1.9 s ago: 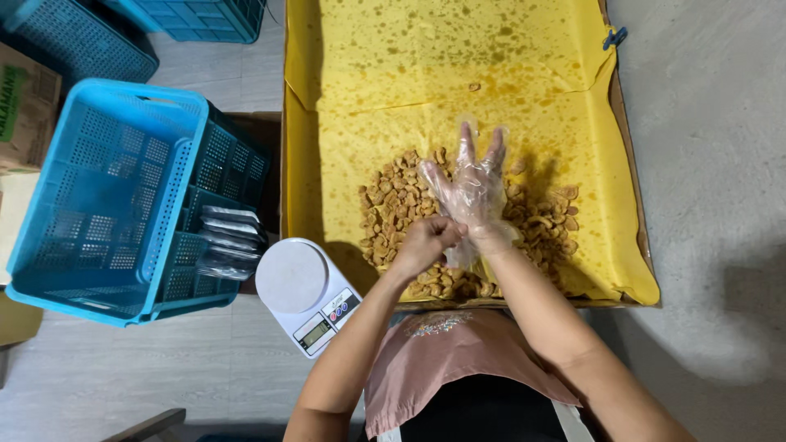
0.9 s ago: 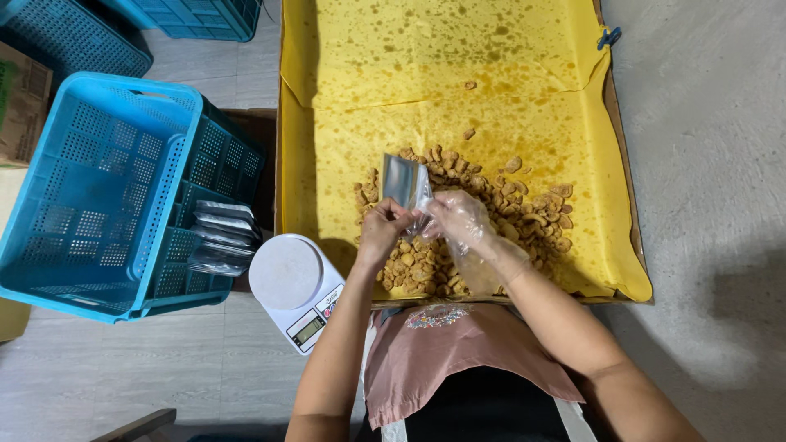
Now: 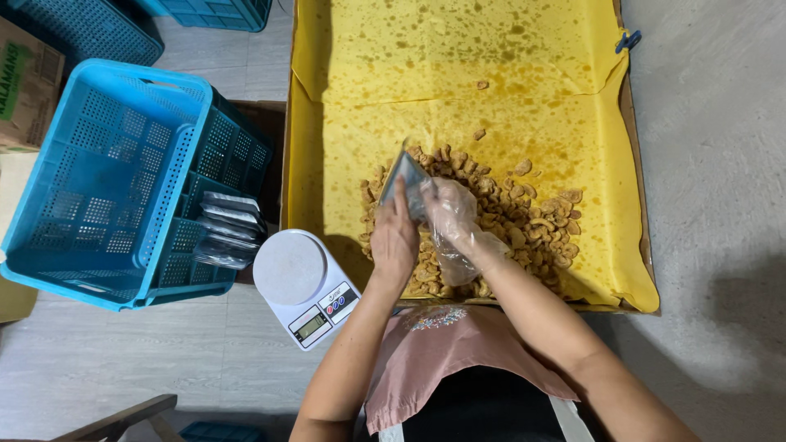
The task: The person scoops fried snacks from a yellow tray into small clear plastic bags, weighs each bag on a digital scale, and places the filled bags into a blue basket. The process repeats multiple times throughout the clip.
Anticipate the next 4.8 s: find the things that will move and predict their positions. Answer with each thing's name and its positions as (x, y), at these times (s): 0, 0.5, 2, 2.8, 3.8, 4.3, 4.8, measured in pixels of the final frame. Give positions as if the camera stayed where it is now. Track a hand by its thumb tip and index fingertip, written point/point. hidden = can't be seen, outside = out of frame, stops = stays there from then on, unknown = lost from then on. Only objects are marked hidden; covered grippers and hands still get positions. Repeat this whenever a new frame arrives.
clear and silver plastic pouch: (407, 187) (414, 196) (421, 189) (416, 160) (361, 171) (376, 214) (433, 208)
handful of fried snacks: hidden hidden hidden hidden hidden (476, 222) (491, 182)
left hand: (401, 221)/(393, 180) (347, 203)/(312, 179) (342, 189)/(352, 198) (388, 178)/(398, 159) (340, 198)/(336, 165) (357, 236)/(355, 199) (421, 228)/(425, 185)
right hand: (426, 184)/(426, 194) (441, 188)/(430, 187) (526, 205)/(488, 190) (423, 166)/(407, 145) (443, 244)/(436, 210) (466, 253)/(450, 209) (497, 174)/(495, 145)

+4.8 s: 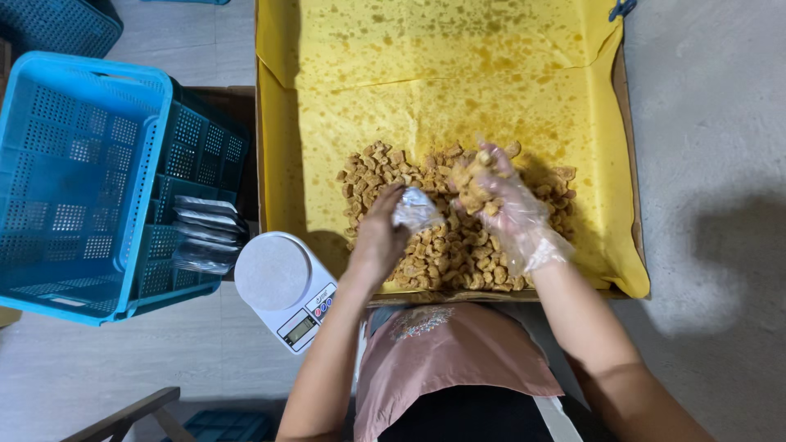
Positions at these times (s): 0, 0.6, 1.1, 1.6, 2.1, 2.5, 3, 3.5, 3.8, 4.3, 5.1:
clear and silver plastic pouch: (415, 211) (473, 197) (461, 206) (415, 211) (411, 212) (455, 201) (485, 187) (482, 186) (474, 192) (447, 208) (423, 212)
handful of fried snacks: (473, 183) (498, 185) (456, 206) (410, 211) (407, 213) (449, 203) hidden hidden hidden hidden hidden
handful of fried snacks: hidden hidden hidden hidden (483, 211) (528, 187) (528, 171) (492, 179) hidden hidden hidden
left hand: (404, 233)/(405, 187) (475, 224)/(463, 179) (461, 216)/(456, 187) (407, 228)/(404, 186) (400, 232)/(393, 188) (455, 223)/(446, 176) (488, 212)/(468, 166) (471, 204)/(471, 172) (472, 207)/(484, 174) (437, 227)/(441, 183) (411, 229)/(418, 190)
right hand: (477, 176)/(477, 142) (514, 156)/(528, 132) (568, 181)/(569, 134) (492, 235)/(473, 190) (487, 232)/(472, 201) (541, 173)/(528, 163) (558, 156)/(547, 126) (480, 191)/(487, 144) (491, 244)/(475, 190) (589, 178)/(584, 150) (520, 215)/(526, 189)

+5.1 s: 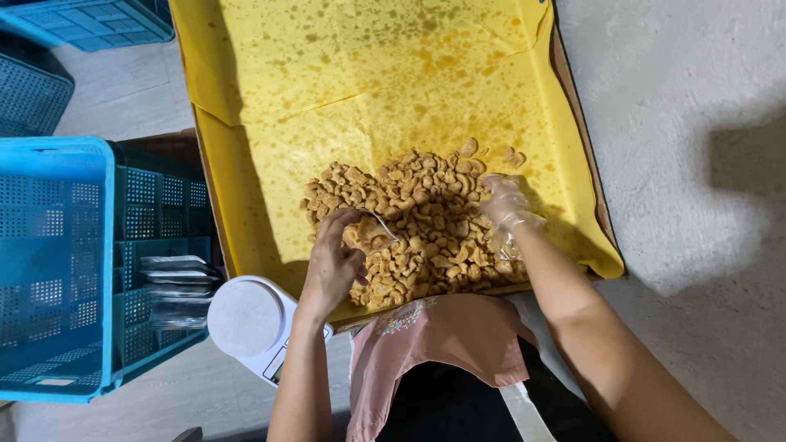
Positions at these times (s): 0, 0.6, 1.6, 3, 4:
clear and silver plastic pouch: (368, 233) (408, 208) (395, 210) (377, 221) (361, 231)
handful of fried snacks: (489, 196) (438, 188) hidden hidden hidden
left hand: (358, 254)/(359, 212) (417, 229)/(410, 189) (401, 223)/(400, 179) (367, 242)/(366, 202) (346, 254)/(347, 212)
right hand: (480, 209)/(483, 181) (473, 162)/(442, 160) (405, 213)/(403, 199) (549, 179)/(543, 181) (438, 230)/(442, 220)

